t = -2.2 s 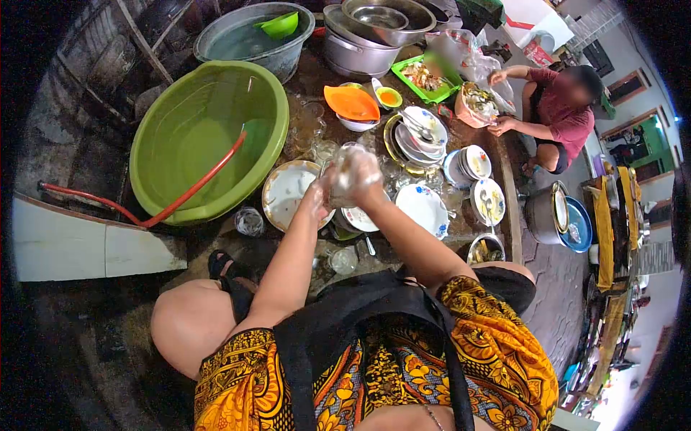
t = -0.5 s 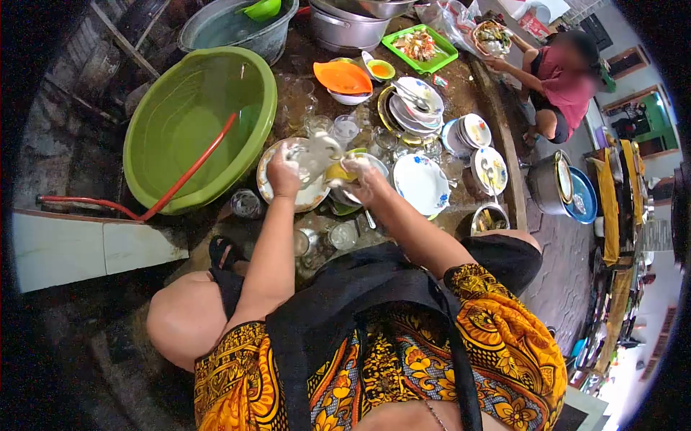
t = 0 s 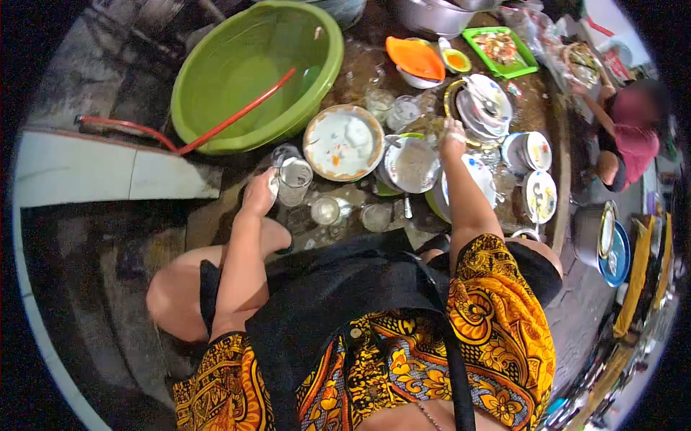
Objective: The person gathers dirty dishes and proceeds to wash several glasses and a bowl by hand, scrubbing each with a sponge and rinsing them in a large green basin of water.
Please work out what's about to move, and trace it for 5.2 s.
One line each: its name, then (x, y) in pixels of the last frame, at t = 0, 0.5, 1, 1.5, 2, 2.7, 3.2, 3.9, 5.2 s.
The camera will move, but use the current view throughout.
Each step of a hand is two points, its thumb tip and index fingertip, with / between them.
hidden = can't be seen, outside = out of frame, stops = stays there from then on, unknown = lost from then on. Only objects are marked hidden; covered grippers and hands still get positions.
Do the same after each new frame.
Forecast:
yellow soapy sponge: hidden hidden hidden (447, 118) (404, 121) (356, 121) (367, 129) (390, 108) (394, 111)
clear glass mug: (293, 181) (293, 194) stops
clear glass mug: (433, 134) (433, 134) (437, 132) (441, 130) (377, 111) (357, 123) (366, 127) (368, 133) (375, 132)
left hand: (277, 176)/(278, 172) (280, 198)/(280, 187) (272, 198)/(277, 191) (325, 162)/(326, 165) (383, 121)/(360, 98) (343, 99)/(357, 106) (351, 110)/(365, 115) (359, 119)/(365, 123) (383, 120)/(397, 116)
right hand: (448, 128)/(450, 120) (451, 128)/(455, 121) (435, 136)/(440, 132) (446, 119)/(452, 123) (415, 101)/(400, 102) (358, 132)/(352, 114) (378, 132)/(372, 132) (384, 122)/(389, 107) (394, 106)/(398, 99)

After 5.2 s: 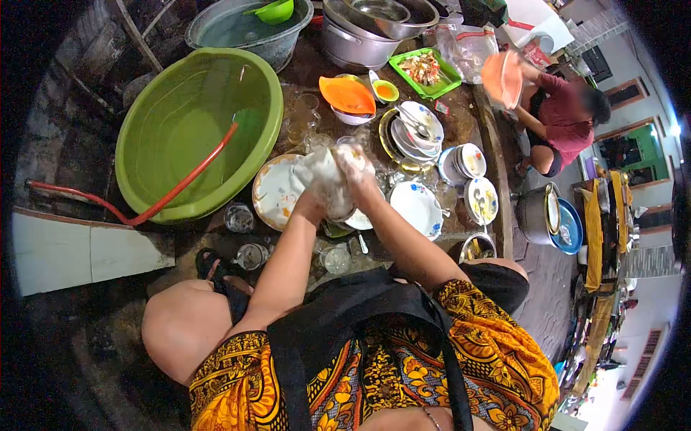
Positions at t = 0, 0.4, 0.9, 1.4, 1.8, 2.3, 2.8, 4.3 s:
yellow soapy sponge: (343, 159) (350, 205) (395, 177) (397, 148) (400, 152) (404, 158) (409, 164) (362, 167)
clear glass mug: (328, 183) (342, 169) (371, 183) (389, 145) (370, 153) stops
clear glass mug: hidden hidden hidden hidden (401, 175) (401, 175) (400, 175) (347, 158)
left hand: (334, 169)/(345, 162) (327, 162)/(323, 150) (349, 189)/(359, 167) (323, 172)/(322, 156) (321, 173)/(320, 161) (324, 174)/(323, 162) (322, 174)/(322, 162) (349, 161)/(327, 140)
right hand: (344, 154)/(345, 146) (365, 175)/(345, 179) (380, 182)/(377, 174) (398, 150)/(398, 154) (377, 157)/(377, 159) (406, 161)/(413, 159) (404, 168)/(409, 162) (379, 146)/(360, 147)

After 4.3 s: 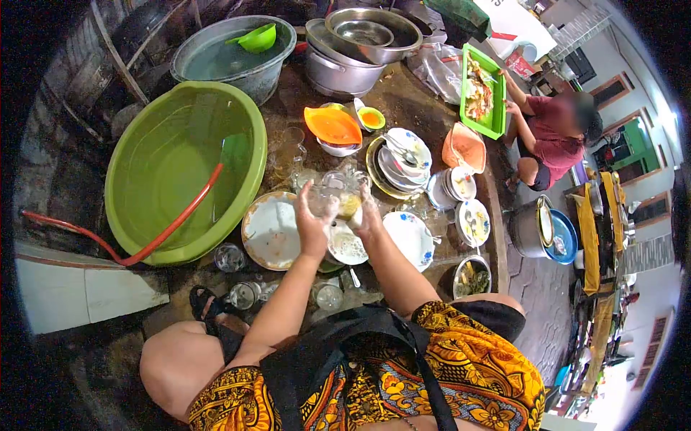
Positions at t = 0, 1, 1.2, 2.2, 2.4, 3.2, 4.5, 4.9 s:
yellow soapy sponge: (349, 205) (281, 216) (285, 216) (322, 189) (328, 196) (335, 209) (389, 183) (390, 184)
clear glass mug: (334, 195) (279, 210) (282, 212) (318, 240) (321, 241) (313, 219) (378, 200) (377, 200)
left hand: (335, 203)/(312, 182) (271, 202)/(280, 196) (271, 205)/(282, 197) (310, 214)/(328, 217) (319, 215)/(336, 216) (288, 198)/(300, 193) (319, 216)/(312, 192) (317, 220)/(313, 196)
right hand: (365, 182)/(346, 184) (281, 226)/(273, 210) (292, 217)/(282, 207) (317, 195)/(319, 185) (329, 194)/(331, 184) (330, 234)/(328, 224) (390, 198)/(394, 199) (386, 195)/(397, 191)

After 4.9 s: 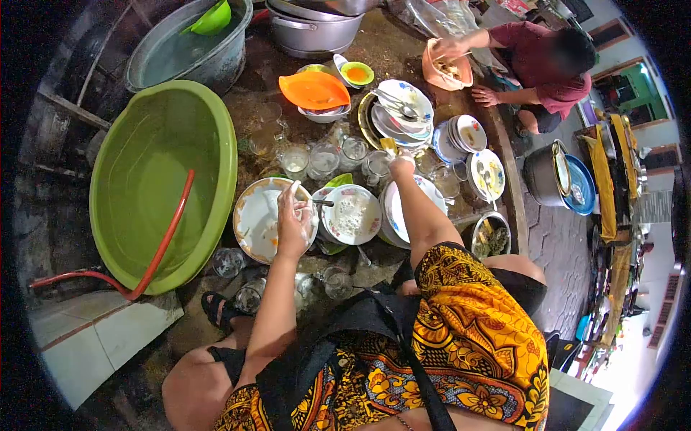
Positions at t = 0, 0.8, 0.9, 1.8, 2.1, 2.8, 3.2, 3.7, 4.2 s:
yellow soapy sponge: (389, 145) (427, 158) (424, 156) (372, 163) (341, 167) (273, 220) (283, 215) (293, 232) (317, 207)
clear glass mug: (445, 182) (445, 182) (445, 182) (427, 147) (347, 182) (268, 221) (273, 224) (285, 237) (291, 226)
left hand: (307, 209)/(298, 184) (312, 208)/(304, 185) (312, 208)/(304, 186) (323, 206)/(315, 186) (308, 187)/(321, 181) (246, 201)/(263, 195) (257, 201)/(264, 194) (282, 211)/(288, 204) (280, 208)/(281, 200)
right hand: (386, 159)/(397, 152) (422, 167)/(427, 155) (420, 167)/(423, 157) (419, 149)/(419, 141) (346, 190)/(340, 177) (282, 244)/(263, 219) (299, 230)/(296, 210) (314, 215)/(302, 219) (331, 194)/(328, 192)

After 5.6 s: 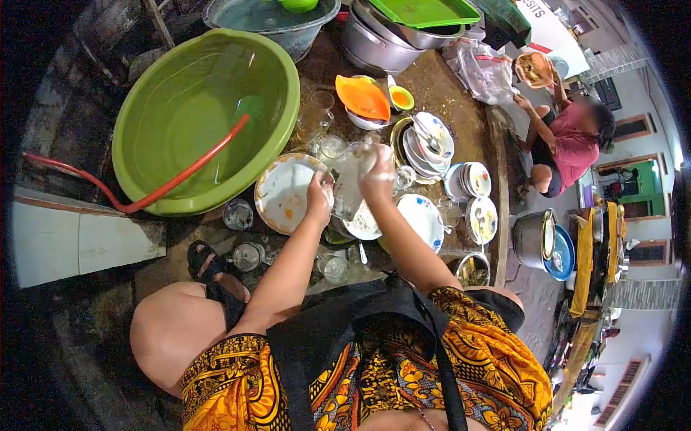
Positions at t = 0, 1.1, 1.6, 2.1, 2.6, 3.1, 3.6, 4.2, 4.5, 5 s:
yellow soapy sponge: (374, 157) (371, 159) (379, 115) (367, 122) (317, 113) hidden hidden (359, 162) (371, 186) (330, 188)
clear glass mug: (348, 189) (367, 177) (359, 124) (354, 132) stops
clear glass mug: (306, 131) (306, 131) (306, 131) (306, 131) (306, 131) (306, 131) (310, 123) (337, 157) (353, 174) (326, 181)
left hand: (326, 176)/(334, 173) (346, 168)/(352, 142) (310, 157)/(311, 137) (303, 168)/(306, 150) (303, 169)/(306, 153) (301, 172)/(304, 157) (300, 175)/(303, 160) (342, 166)/(315, 142) (359, 174)/(335, 151) (319, 155)/(330, 161)
right hand: (363, 166)/(371, 151) (374, 179)/(373, 169) (375, 125)/(383, 121) (362, 130)/(368, 127) (319, 123)/(316, 111) (309, 138)/(303, 125) (308, 133)/(308, 120) (358, 149)/(348, 146) (389, 165)/(372, 160) (324, 198)/(318, 184)

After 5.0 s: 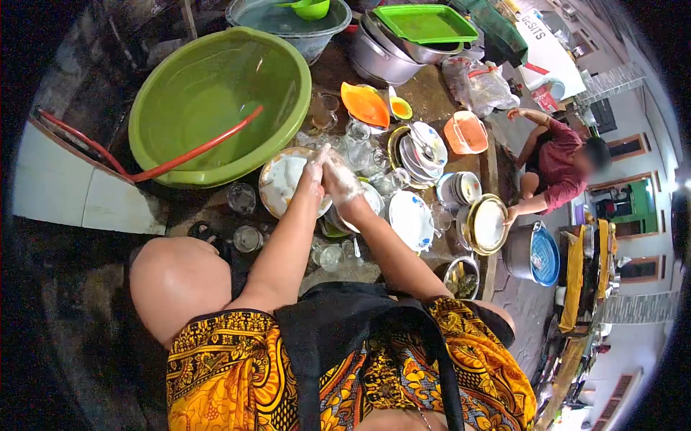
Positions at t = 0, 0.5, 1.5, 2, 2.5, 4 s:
yellow soapy sponge: (333, 172) (354, 177) (341, 174) (377, 185) (356, 203) (378, 184)
clear glass mug: (329, 168) (349, 169) (347, 178) (368, 179) (345, 203) (359, 181)
left hand: (325, 144)/(334, 152) (346, 144)/(354, 152) (332, 150)/(346, 156) (340, 152)/(362, 154) (344, 183)/(351, 182) (337, 160)/(339, 160)
right hand: (327, 181)/(322, 169) (350, 184)/(347, 168) (343, 190)/(341, 175) (373, 200)/(368, 180) (354, 223)/(360, 193) (379, 189)/(371, 174)

